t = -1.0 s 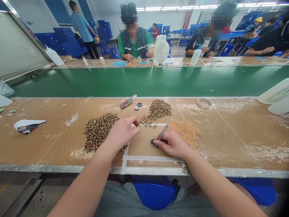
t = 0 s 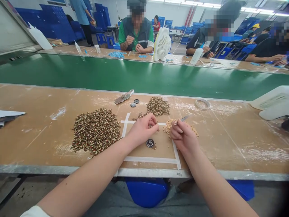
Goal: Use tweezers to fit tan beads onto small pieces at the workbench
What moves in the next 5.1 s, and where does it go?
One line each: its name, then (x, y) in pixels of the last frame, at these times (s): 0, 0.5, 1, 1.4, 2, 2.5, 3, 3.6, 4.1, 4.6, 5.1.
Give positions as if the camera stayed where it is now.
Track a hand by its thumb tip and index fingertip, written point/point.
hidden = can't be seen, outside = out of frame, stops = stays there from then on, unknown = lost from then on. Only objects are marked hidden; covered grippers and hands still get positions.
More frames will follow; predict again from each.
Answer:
metal tweezers: (181, 121) (175, 122) (159, 133) (158, 134) (176, 120) (173, 119) (172, 120) (172, 120) (179, 121) (180, 120) (173, 122)
left hand: (158, 126)/(156, 125) (159, 124)/(157, 124) (157, 121)/(157, 121) (156, 123)/(161, 121) (160, 132)/(161, 130) (159, 133)/(159, 127) (159, 134)/(158, 126) (160, 133)/(155, 127) (147, 120)/(146, 119) (146, 119)/(145, 120) (150, 117)/(151, 117)
right hand: (177, 120)/(175, 127) (165, 126)/(164, 132) (152, 142)/(154, 147) (152, 142)/(154, 147) (164, 125)/(163, 128) (163, 125)/(162, 128) (162, 126)/(161, 130) (161, 126)/(161, 130) (165, 123)/(163, 125) (168, 122)/(168, 126) (165, 128)/(167, 132)

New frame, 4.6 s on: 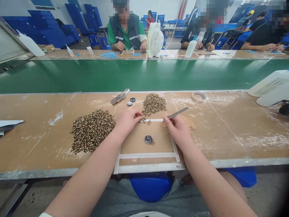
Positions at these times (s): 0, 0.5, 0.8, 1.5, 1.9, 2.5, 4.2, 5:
metal tweezers: (176, 114) (169, 117) (170, 117) (174, 118) (176, 121) (177, 117) (165, 120) (167, 115)
left hand: (143, 117)/(142, 118) (146, 114)/(147, 114) (150, 117)/(151, 117) (154, 120)/(155, 121) (158, 121)/(159, 126) (137, 98)/(143, 106) (161, 110)/(157, 108) unknown
right hand: (165, 118)/(165, 122) (162, 123)/(165, 128) (162, 123)/(165, 127) (161, 123)/(162, 125) (159, 123)/(158, 124) (163, 119)/(161, 121) (157, 120)/(156, 117) (156, 116)/(158, 108)

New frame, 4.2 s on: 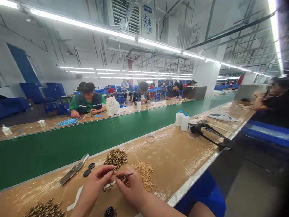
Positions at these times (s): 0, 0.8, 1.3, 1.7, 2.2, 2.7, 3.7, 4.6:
metal tweezers: (124, 177) (126, 171) (139, 156) (143, 156) (142, 159) (140, 161) (137, 165) (135, 169)
small dark and gold piece: (114, 172) (113, 171) (112, 171) (113, 170) (109, 169) (117, 175) (118, 178) (119, 178)
right hand: (117, 181)/(116, 178) (115, 178)/(119, 167) (135, 158)/(136, 155) (140, 158)/(141, 157) (139, 160)/(141, 160) (137, 163)/(137, 162) (133, 170)/(133, 167) (132, 172)/(131, 169)

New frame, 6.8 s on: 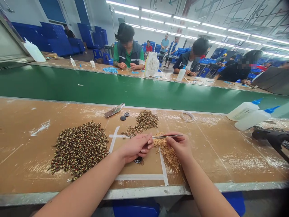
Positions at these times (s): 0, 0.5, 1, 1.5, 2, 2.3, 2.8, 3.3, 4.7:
metal tweezers: (168, 136) (168, 136) (168, 137) (168, 137) (156, 149) (152, 151) (151, 152) (152, 150) (167, 133)
small dark and gold piece: (152, 137) (153, 138) (152, 137) (152, 137) (148, 130) (148, 131) (149, 131) (151, 133) (152, 138)
left hand: (155, 134)/(149, 143) (154, 133)/(150, 144) (155, 133)/(150, 143) (154, 132)/(151, 143) (149, 130)/(144, 138) (149, 131)/(143, 136) (151, 129)/(148, 133) (152, 133)/(152, 133) (152, 139)/(153, 139)
right hand: (165, 137)/(164, 136) (166, 137)/(164, 136) (166, 137)/(164, 136) (166, 137)/(164, 136) (154, 150)/(153, 150) (150, 155)/(149, 153) (148, 155)/(147, 155) (150, 153)/(149, 152) (167, 131)/(166, 131)

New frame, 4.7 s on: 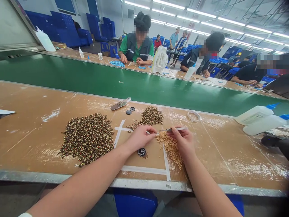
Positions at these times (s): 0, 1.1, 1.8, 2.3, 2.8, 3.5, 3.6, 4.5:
left hand: (157, 134)/(158, 134) (159, 135)/(156, 134) (158, 128)/(154, 128) unknown
right hand: (173, 128)/(171, 128) (172, 128)/(172, 128) (174, 126)/(172, 127) (176, 123)/(171, 124) (176, 124)/(171, 125) (173, 127)/(170, 129) stops

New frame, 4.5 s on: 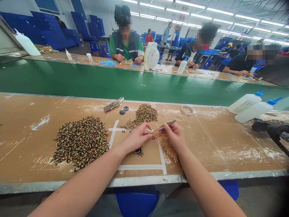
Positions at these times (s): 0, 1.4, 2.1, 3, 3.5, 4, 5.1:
metal tweezers: (164, 126) (160, 129) (165, 128) (166, 128) (166, 129) (166, 130) (149, 143)
left hand: (155, 135)/(151, 131) (143, 125)/(144, 124) (152, 127)/(151, 132) (151, 127)/(152, 133) (151, 127)/(152, 133) (146, 121)/(148, 129) (111, 130)/(109, 132)
right hand: (164, 124)/(163, 126) (157, 130)/(155, 130) (163, 129)/(161, 128) (164, 129)/(161, 128) (164, 129)/(161, 128) (164, 130)/(161, 131) (146, 146)/(145, 149)

